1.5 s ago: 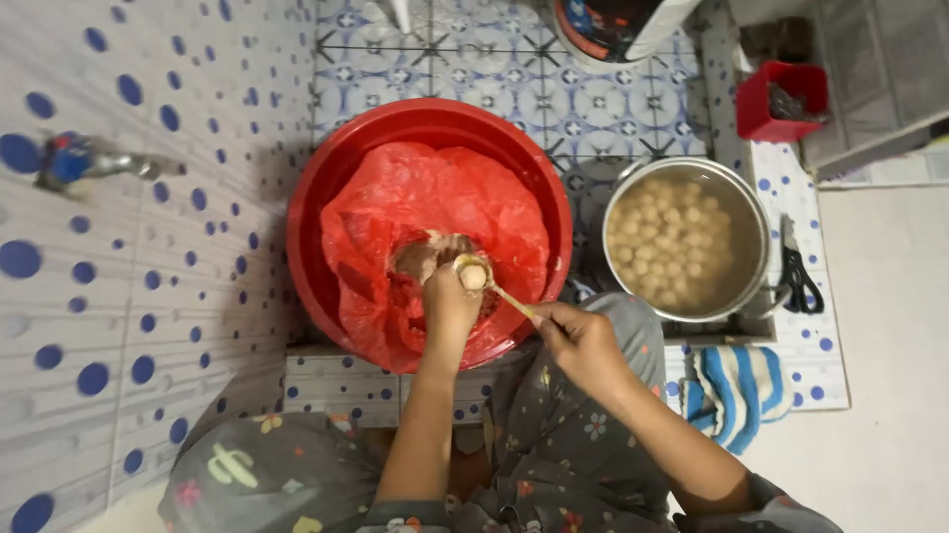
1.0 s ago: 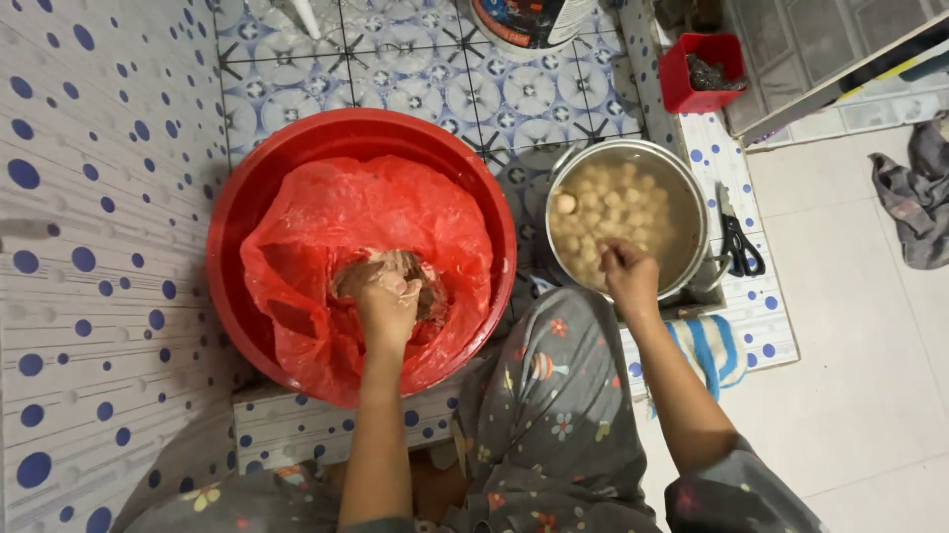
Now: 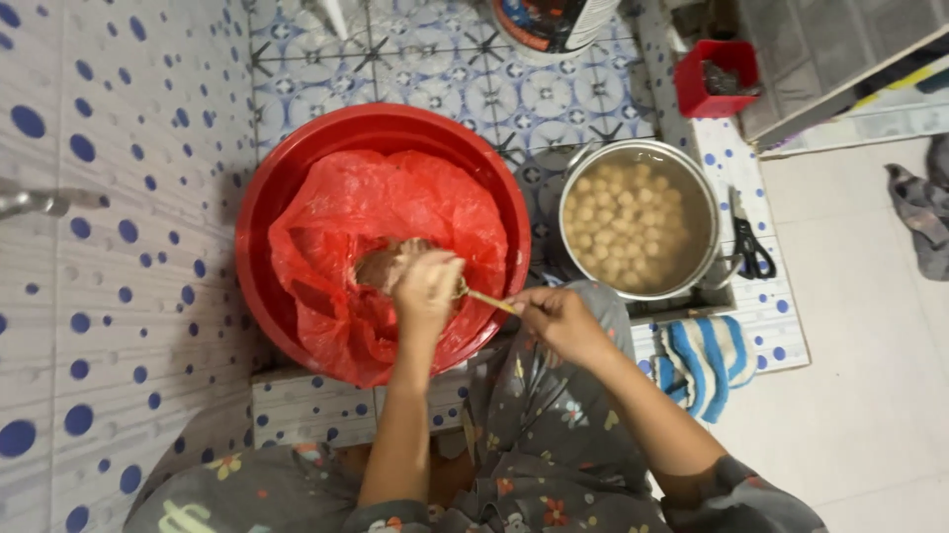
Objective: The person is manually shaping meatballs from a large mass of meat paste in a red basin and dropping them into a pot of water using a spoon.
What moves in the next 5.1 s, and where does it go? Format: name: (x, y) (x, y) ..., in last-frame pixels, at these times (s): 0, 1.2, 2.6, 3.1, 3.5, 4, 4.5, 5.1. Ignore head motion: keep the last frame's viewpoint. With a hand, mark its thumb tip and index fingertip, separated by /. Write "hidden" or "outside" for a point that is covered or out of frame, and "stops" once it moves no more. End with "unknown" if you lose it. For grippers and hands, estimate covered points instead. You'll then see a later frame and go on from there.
gold spoon: (483, 298) (546, 238) (549, 239) (493, 282) (469, 296) (620, 276) (621, 253) (473, 331)
lump of meat paste: (406, 268) (405, 272) (394, 283) (401, 278) (399, 271) (418, 271) (424, 274) (406, 275)
meatball: hidden (425, 281) (430, 287) (443, 287) (436, 287) (596, 245) hidden hidden
left hand: (462, 263)/(452, 256) (474, 272)/(446, 279) (477, 288)/(448, 298) (442, 275)/(458, 272) (463, 286)/(453, 273) (455, 286)/(448, 292) (456, 278)/(436, 287) (417, 260)/(401, 281)
right hand: (519, 311)/(513, 313) (565, 272)/(560, 263) (571, 272)/(564, 265) (544, 314)/(526, 300) (515, 330)/(500, 325) (643, 299)/(638, 296) (642, 288)/(634, 284) (504, 363)/(489, 348)

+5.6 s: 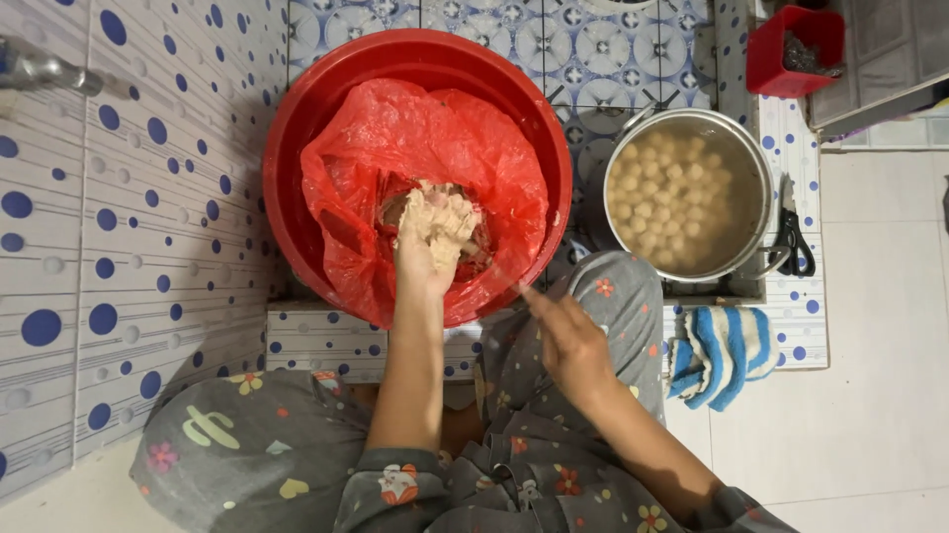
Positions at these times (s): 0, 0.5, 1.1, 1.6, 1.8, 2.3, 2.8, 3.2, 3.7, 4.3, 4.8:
gold spoon: (501, 271) (491, 251) (576, 210) (587, 204) (586, 205) (587, 204) (587, 205) (586, 205) (560, 215) (509, 253) (693, 246)
meatball: hidden hidden hidden hidden (464, 231) (463, 232) (462, 233) (461, 234) (465, 231) (475, 235) (682, 219)
left hand: (404, 192)/(435, 193) (438, 217)/(456, 221) (492, 220)/(472, 210) (492, 213)/(485, 216) (501, 230)/(488, 223) (505, 228)/(493, 213) (492, 225)/(490, 231) (501, 234)/(480, 243) (510, 240)/(497, 208) (493, 242)/(489, 229) (479, 240)/(473, 243)
right hand: (543, 311)/(523, 289) (543, 285)/(521, 264) (593, 253)/(587, 238) (602, 246)/(598, 234) (603, 247)/(599, 234) (603, 247)/(597, 234) (603, 247)/(599, 234) (601, 247)/(597, 233) (594, 259)/(589, 242) (557, 289)/(540, 278) (714, 283)/(708, 275)

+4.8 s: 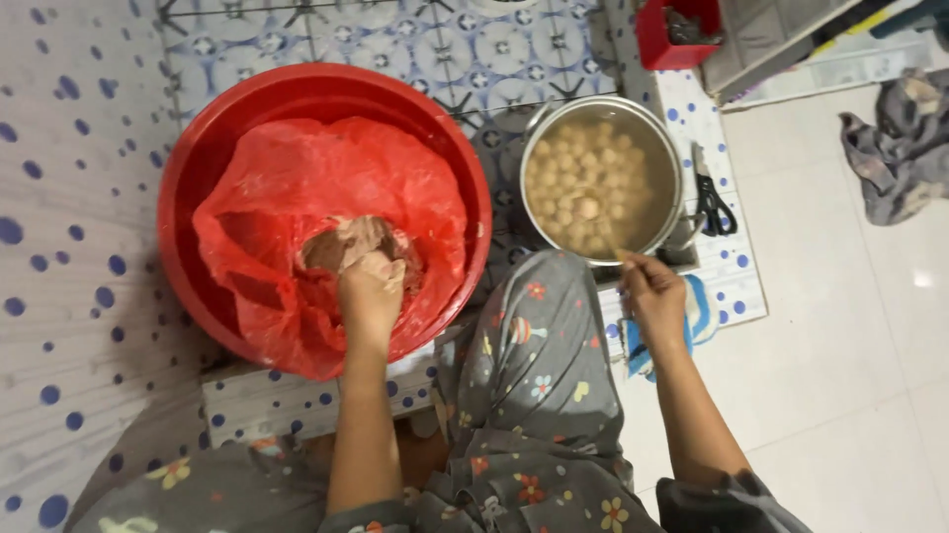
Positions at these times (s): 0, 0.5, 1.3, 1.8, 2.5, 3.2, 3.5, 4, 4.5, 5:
gold spoon: (603, 232) (638, 227) (534, 221) (532, 218) (530, 215) (540, 221) stops
lump of meat paste: (356, 249) (350, 256) (345, 253) (348, 258) (353, 247) (351, 258) (350, 260) (347, 264) (329, 268) (333, 264)
left hand: (398, 267)/(393, 271) (395, 247)/(364, 233) (372, 255)/(375, 244) (382, 260)/(373, 255) (389, 252)/(371, 246) (343, 240)/(324, 236) (364, 238)/(342, 237) (373, 234)/(354, 226) (347, 238)/(361, 258) (353, 248)/(345, 245)
right hand: (629, 265)/(623, 258) (651, 262)/(648, 253) (558, 261)/(550, 249) stops

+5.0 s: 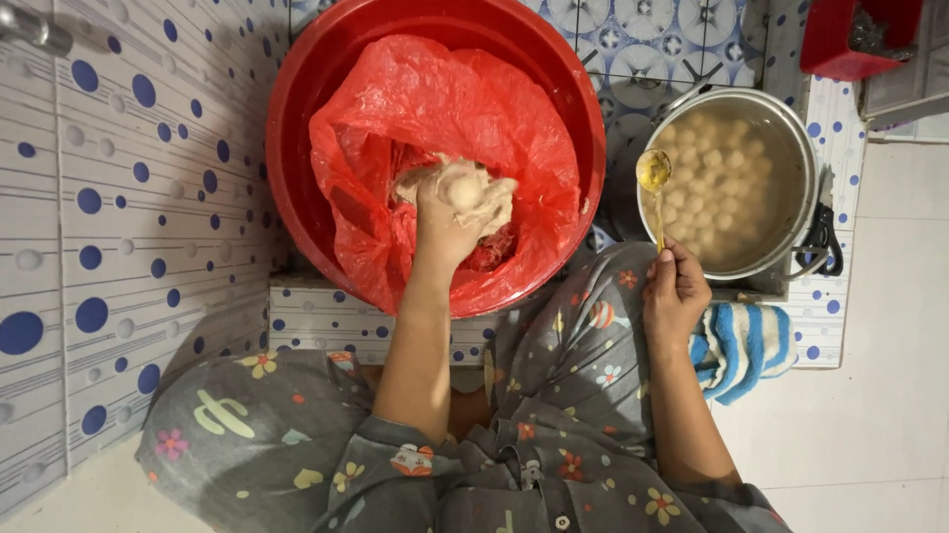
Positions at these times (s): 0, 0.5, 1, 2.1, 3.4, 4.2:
gold spoon: (658, 204) (656, 207) (656, 206) (549, 188) (786, 209) (765, 226)
meatball: (464, 192) (470, 190) (473, 187) (484, 178) hidden hidden
left hand: (479, 183)/(475, 177) (516, 195)/(499, 191) (511, 196)/(502, 168) (527, 186)/(507, 185) (471, 189)/(454, 185) (470, 206)/(467, 199)
right hand: (671, 250)/(665, 237) (670, 252)/(665, 239) (670, 252)/(665, 238) (604, 238)/(586, 217) (782, 249)/(784, 236) (768, 254)/(764, 248)

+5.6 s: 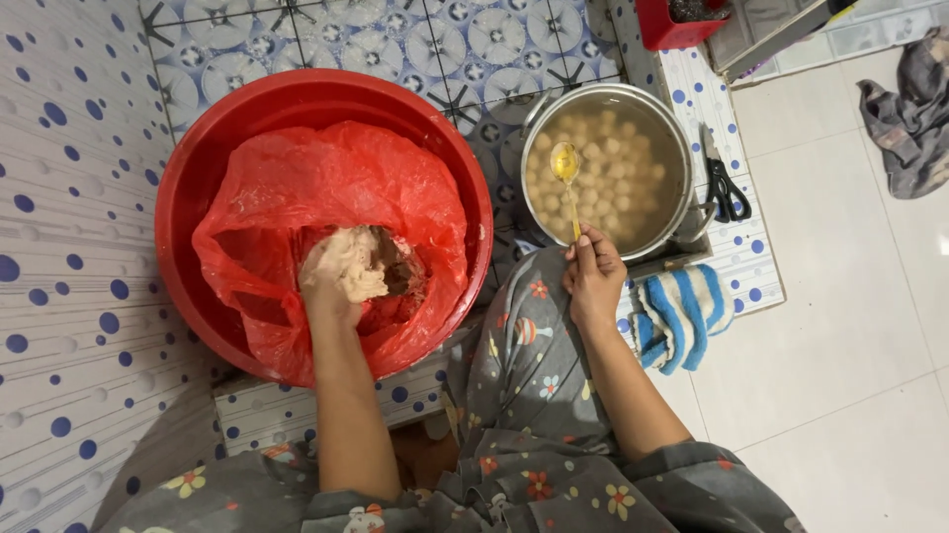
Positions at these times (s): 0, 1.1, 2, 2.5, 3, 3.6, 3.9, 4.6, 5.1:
gold spoon: (571, 194) (565, 196) (566, 197) (565, 198) (462, 222) (402, 263) (448, 254) (669, 194) (554, 205)
meatball: hidden hidden hidden (356, 263) (361, 255) (374, 248) (419, 239) hidden hidden
left hand: (341, 242)/(336, 240) (378, 244)/(362, 254) (372, 240)/(372, 241) (396, 253)/(373, 258) (385, 241)/(376, 221) (406, 248)/(395, 236) (396, 248)/(385, 248) (347, 266)/(344, 258) (348, 242)/(341, 258)
right hand: (587, 235)/(582, 223) (584, 237)/(580, 226) (587, 237)/(582, 226) (588, 238)/(583, 227) (511, 265)/(496, 249) (458, 292)/(441, 284) (502, 276)/(489, 266) (680, 235)/(674, 223) (580, 243)/(573, 230)

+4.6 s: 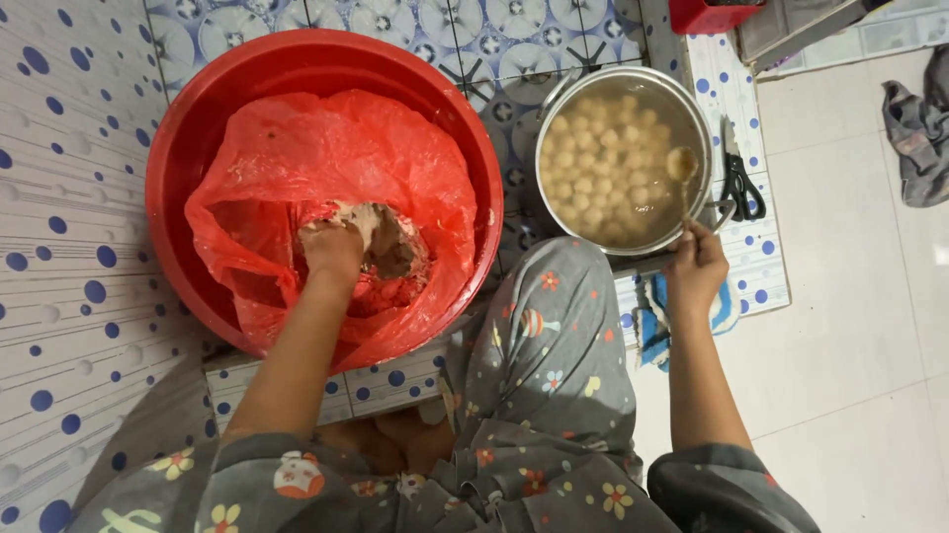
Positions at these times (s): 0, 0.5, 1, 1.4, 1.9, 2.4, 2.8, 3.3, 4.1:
gold spoon: (684, 190) (563, 194) (508, 192) (505, 189) (505, 189) (505, 190) (507, 190) (505, 190) (413, 226)
lump of meat paste: (356, 234) (338, 236) (321, 248) (334, 248) (329, 254) (324, 258) (332, 253) (326, 256) (336, 253)
left hand: (342, 243)/(339, 234) (344, 221)/(335, 236) (327, 215)/(316, 195) (384, 223)/(364, 234) (380, 231)/(365, 221) (356, 226)/(361, 222) (383, 231)/(366, 237) (378, 234)/(363, 219) (396, 241)/(383, 230)
right hand: (691, 234)/(686, 220) (588, 236)/(581, 222) (533, 232)/(526, 218) (532, 228)/(526, 214) (531, 228)/(524, 214) (532, 231)/(525, 215) (533, 230)/(525, 214) (532, 230)/(525, 215) (479, 271)/(454, 257)

